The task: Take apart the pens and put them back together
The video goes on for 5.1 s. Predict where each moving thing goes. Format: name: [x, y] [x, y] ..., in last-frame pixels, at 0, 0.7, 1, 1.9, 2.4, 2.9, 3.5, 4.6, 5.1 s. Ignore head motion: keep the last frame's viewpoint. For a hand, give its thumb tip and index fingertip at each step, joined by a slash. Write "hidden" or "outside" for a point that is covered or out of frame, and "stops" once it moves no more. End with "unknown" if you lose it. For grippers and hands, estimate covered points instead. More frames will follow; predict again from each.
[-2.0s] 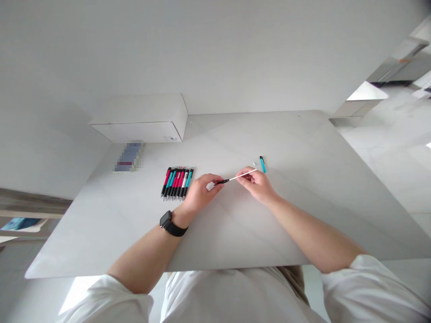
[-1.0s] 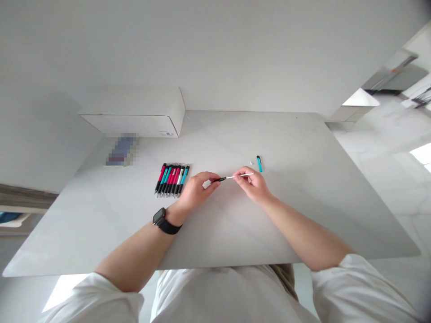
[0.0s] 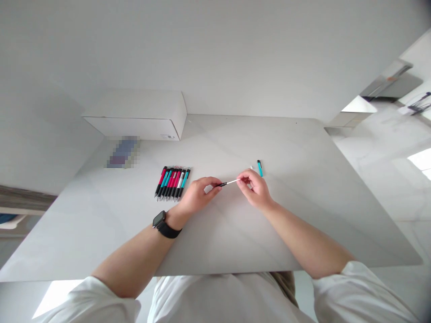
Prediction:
white pen refill: [233, 181] [233, 178] [233, 180] [229, 189] stops
teal pen barrel: [260, 168] [260, 168] [260, 168] [260, 168] [256, 171] [253, 173] [230, 185] [239, 177] [247, 170]
small white pen clicker part: [251, 167] [252, 169] [245, 180] [227, 185] [225, 185] [222, 185] [221, 184] hidden hidden
right hand: [238, 183]/[237, 180] [254, 170]/[251, 168] [247, 178]/[248, 177] [231, 190]/[230, 190] [253, 171]/[247, 169] [257, 172]/[252, 172] [234, 188]/[229, 185] [240, 180]/[238, 177] [248, 172]/[247, 170]

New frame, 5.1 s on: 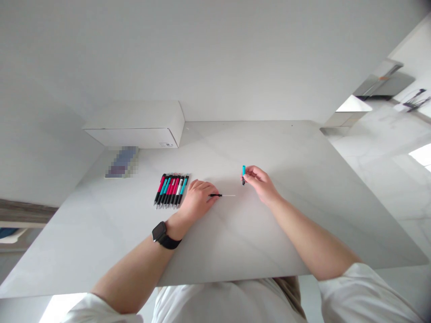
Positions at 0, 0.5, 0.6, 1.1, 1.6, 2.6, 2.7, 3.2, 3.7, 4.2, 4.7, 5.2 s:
black pen grip section: [216, 195] [213, 186] [213, 186] [214, 189] [216, 191] [216, 193] [216, 193] [216, 192] [213, 194] [219, 190] stops
white pen refill: [228, 196] [225, 182] [225, 182] [223, 188] hidden hidden hidden hidden hidden hidden hidden hidden
teal pen barrel: [244, 174] [239, 180] [239, 180] [234, 186] [231, 189] stops
left hand: [218, 197]/[219, 195] [213, 188]/[215, 186] [214, 188]/[215, 187] [216, 190]/[218, 189] [218, 192]/[221, 191] [220, 195]/[221, 191] [220, 195]/[221, 191] [219, 194]/[219, 186] [222, 197]/[218, 195] [217, 191]/[217, 187] stops
right hand: [245, 176]/[244, 174] [241, 182]/[238, 181] [242, 182]/[238, 181] [239, 187]/[234, 185] [236, 190]/[230, 188] [233, 195]/[227, 192] [233, 195]/[227, 194] [233, 194]/[228, 193] stops

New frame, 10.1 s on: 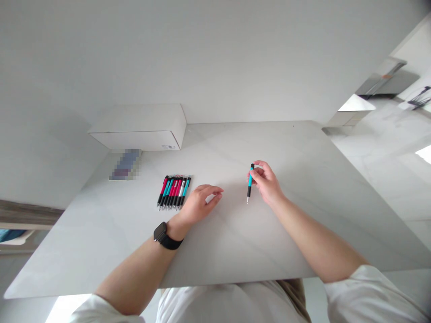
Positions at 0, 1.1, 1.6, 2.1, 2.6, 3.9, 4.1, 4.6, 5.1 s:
black pen grip section: [249, 192] [251, 193] [254, 189] [291, 173] [291, 178] hidden hidden [289, 179] [289, 179]
teal pen barrel: [251, 176] [251, 176] [256, 174] [290, 156] [286, 162] [284, 164] [283, 163] [283, 167] [283, 167]
left hand: [221, 196]/[224, 193] [221, 198]/[225, 195] [221, 198]/[225, 196] [222, 198]/[225, 196] [222, 199]/[225, 197] [222, 200]/[226, 198] [221, 200]/[225, 198] [189, 182]/[185, 180] [190, 189]/[187, 190]
right hand: [252, 171]/[254, 165] [252, 172]/[253, 165] [258, 167]/[258, 162] [291, 150]/[292, 148] [284, 165]/[285, 162] [286, 169]/[284, 166] [284, 165]/[284, 163] [253, 180]/[249, 174] [252, 179]/[247, 179]

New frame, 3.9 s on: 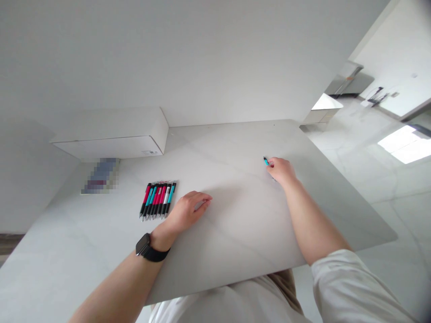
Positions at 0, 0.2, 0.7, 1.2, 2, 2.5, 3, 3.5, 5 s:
teal pen barrel: [172, 191] [172, 191] [172, 191] [174, 191] [209, 196] [212, 188] stops
black pen grip section with refill: [168, 208] [168, 208] hidden hidden [198, 203] [199, 191] stops
left hand: [208, 203]/[212, 201] [207, 203]/[212, 200] [173, 188]/[169, 186] [175, 195]/[172, 196] [206, 202]/[207, 195] [199, 194]/[200, 189] [199, 193]/[201, 193] [201, 195]/[201, 188] [200, 195]/[199, 187]
right hand: [269, 166]/[267, 164] [267, 163]/[267, 161] [238, 180]/[234, 174] [237, 179]/[232, 179] [217, 190]/[218, 192] [223, 183]/[223, 184] stops

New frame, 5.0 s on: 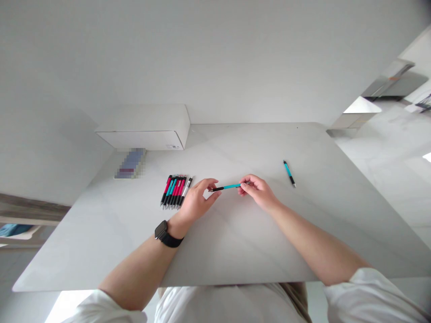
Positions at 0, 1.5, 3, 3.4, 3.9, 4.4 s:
teal pen barrel: [233, 186] [233, 186] [250, 181] [250, 181] [255, 178] [266, 168]
left hand: [218, 192]/[218, 184] [218, 192]/[220, 190] stops
right hand: [243, 185]/[241, 184] [243, 185]/[241, 184] [256, 175]/[254, 178] [255, 176]/[253, 178] [261, 172]/[260, 175] [273, 162]/[271, 163]

